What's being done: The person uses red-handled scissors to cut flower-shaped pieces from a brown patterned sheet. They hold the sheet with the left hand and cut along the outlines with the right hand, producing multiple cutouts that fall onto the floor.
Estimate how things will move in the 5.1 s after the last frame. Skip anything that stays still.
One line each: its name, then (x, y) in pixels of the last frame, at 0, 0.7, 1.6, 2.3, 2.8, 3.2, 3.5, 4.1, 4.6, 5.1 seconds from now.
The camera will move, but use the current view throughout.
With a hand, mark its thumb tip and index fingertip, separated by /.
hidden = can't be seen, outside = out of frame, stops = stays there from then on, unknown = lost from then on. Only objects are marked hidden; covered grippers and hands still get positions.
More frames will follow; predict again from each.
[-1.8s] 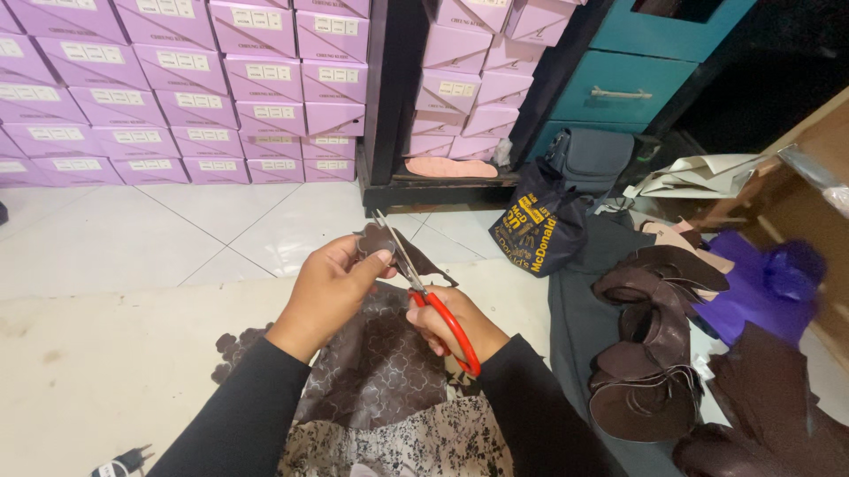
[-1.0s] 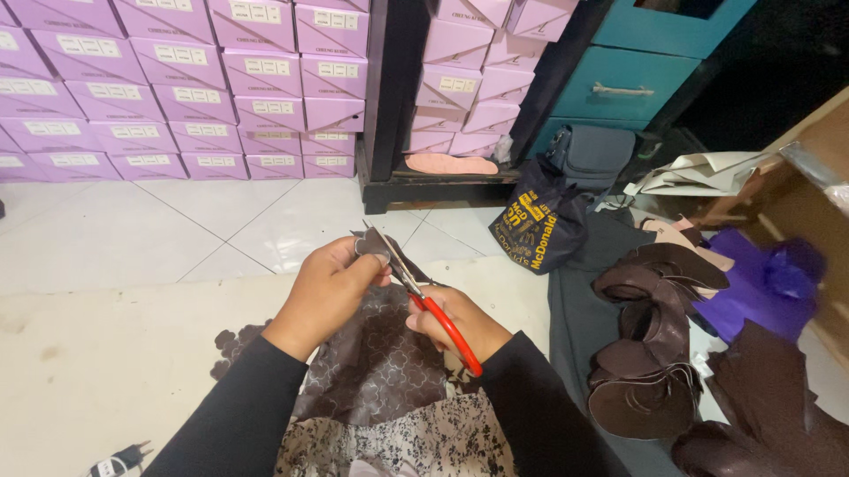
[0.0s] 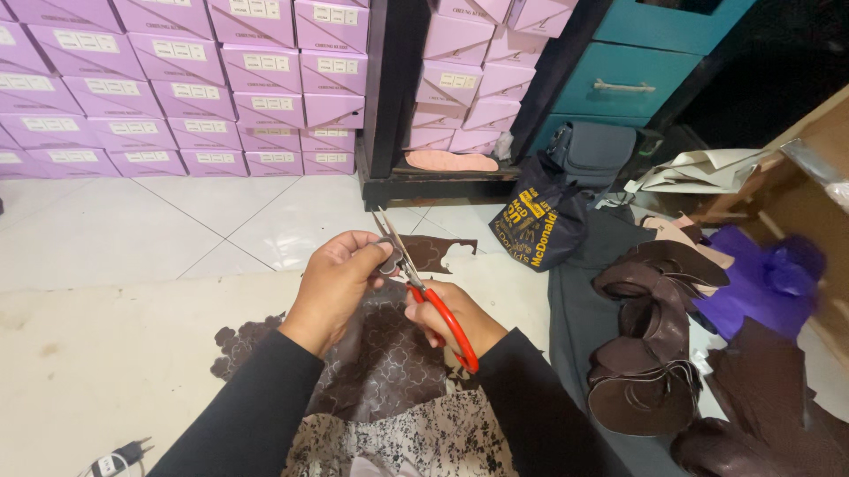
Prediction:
brown leather flower cutout: (389, 258) (384, 247) (389, 244) (385, 248) (385, 248) (385, 249) (387, 235) (381, 235) (378, 236) (374, 231)
left hand: (385, 245)/(389, 247) (381, 235)/(382, 235) (386, 232)/(391, 236) (381, 235)/(386, 239) (388, 235)/(392, 235) (385, 238)/(386, 242) (391, 241)/(396, 244) (375, 239)/(386, 246) (374, 235)/(387, 245) (365, 232)/(381, 239)

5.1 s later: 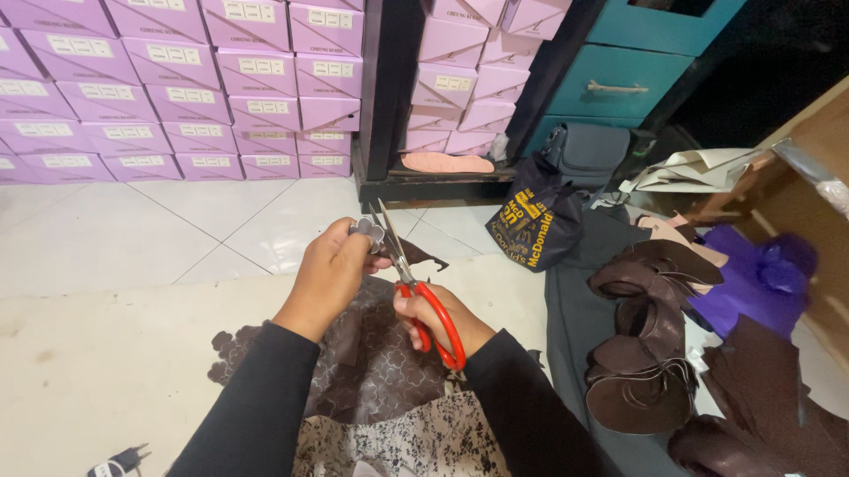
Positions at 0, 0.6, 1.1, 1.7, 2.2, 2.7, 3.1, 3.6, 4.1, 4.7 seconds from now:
red-handled scissors: (410, 282) (412, 280) (418, 271) (454, 248) (446, 245) (457, 252) (459, 248) (448, 256) (445, 245) (449, 247)
brown patterned leather piece: (411, 252) (411, 254) (413, 261) (405, 262) (404, 270) (402, 284) (401, 269) (370, 239) (394, 228) (373, 218)
left hand: (359, 236)/(376, 243) (366, 241)/(379, 248) (365, 239)/(382, 241) (360, 244)/(364, 247) (252, 292)/(216, 294) (404, 288)/(388, 297) (397, 276)/(392, 274) (369, 240)/(368, 237) (392, 238)/(390, 228) (376, 231)/(370, 236)
right hand: (399, 298)/(408, 317) (397, 300)/(406, 310) (407, 290)/(419, 309) (418, 268)/(438, 264) (418, 268)/(433, 261) (424, 279)/(435, 274) (423, 274)/(440, 265) (417, 269)/(431, 266) (411, 265)/(428, 258) (416, 261)/(432, 263)

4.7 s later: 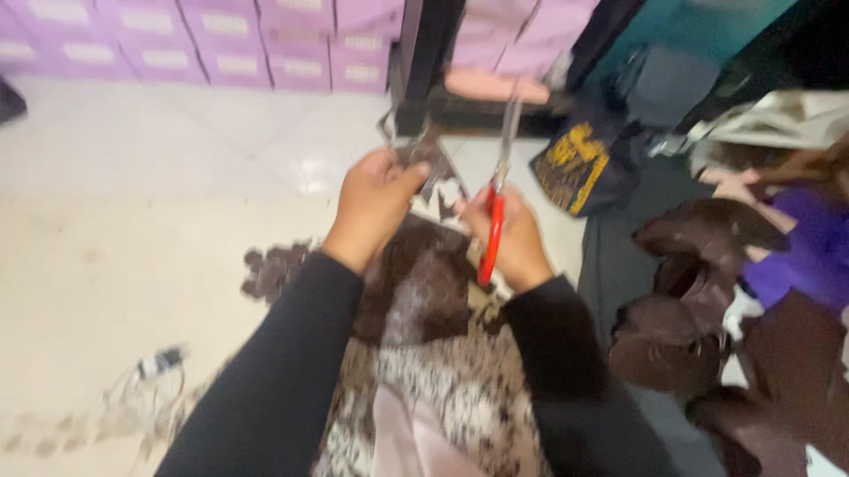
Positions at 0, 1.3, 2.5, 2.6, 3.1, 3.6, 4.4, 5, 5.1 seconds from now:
red-handled scissors: (497, 193) (447, 204) (450, 201) (452, 198) (454, 203) stops
brown patterned leather piece: (422, 156) (406, 138) (408, 131) (411, 133) (408, 131) (402, 130) (413, 132) stops
left hand: (424, 171)/(416, 175) (417, 146)/(415, 140) (421, 135)/(413, 129) (423, 138)/(413, 133) (422, 137)/(414, 137) (414, 133)/(408, 127) (427, 146)/(424, 137) (418, 142)/(413, 133) (418, 142)/(412, 136)
right hand: (461, 205)/(478, 209) (434, 206)/(434, 241) (436, 205)/(442, 241) (439, 200)/(441, 238) (440, 201)/(445, 241) (440, 204)/(449, 247) stops

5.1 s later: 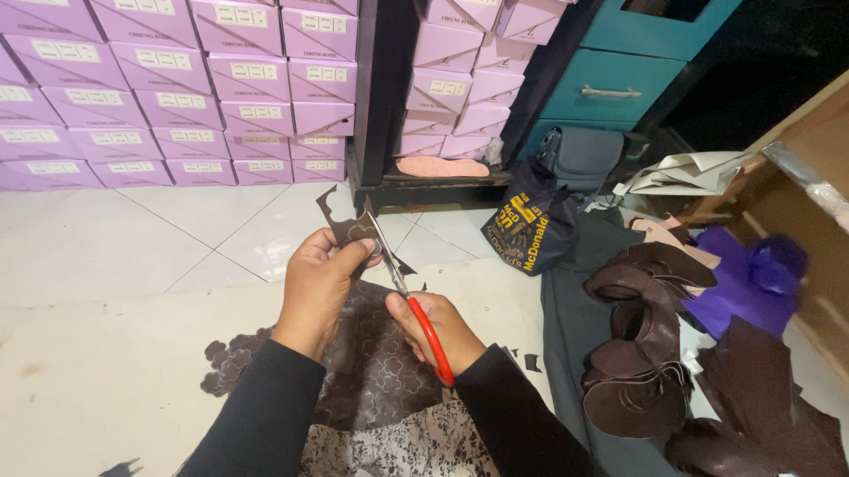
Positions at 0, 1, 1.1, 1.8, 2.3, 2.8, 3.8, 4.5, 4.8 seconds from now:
brown patterned leather piece: (358, 235) (365, 234) (365, 234) (367, 237) (379, 250) (378, 249) (362, 241) (370, 243) (368, 242)
left hand: (366, 243)/(361, 238) (369, 242)/(366, 238) (369, 243)/(366, 239) (377, 249)/(374, 241) (384, 252)/(379, 248) (386, 251)/(377, 250) (371, 246)/(373, 238) stops

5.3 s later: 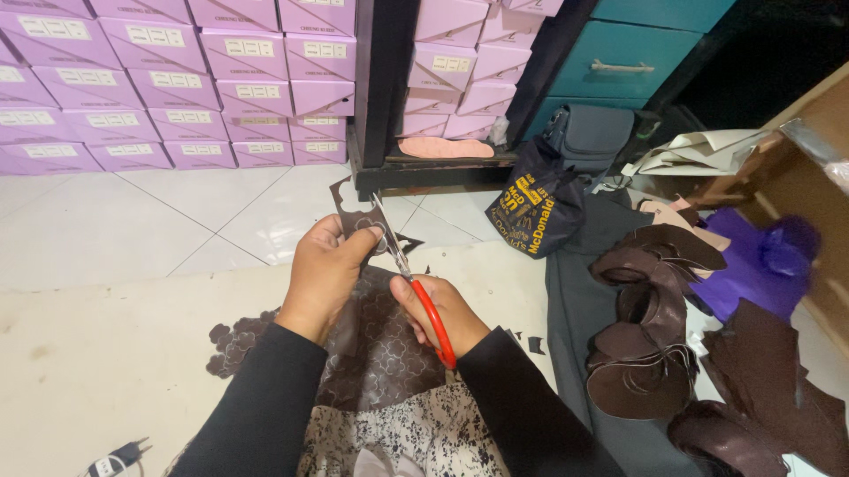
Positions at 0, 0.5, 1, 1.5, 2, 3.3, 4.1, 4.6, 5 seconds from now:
left hand: (376, 229)/(374, 225) (378, 230)/(377, 225) (366, 227)/(366, 224) (376, 234)/(375, 231) (373, 229)/(372, 223) (374, 236)/(361, 220) (362, 242)/(348, 223) (380, 243)/(375, 235) (383, 241)/(381, 244)

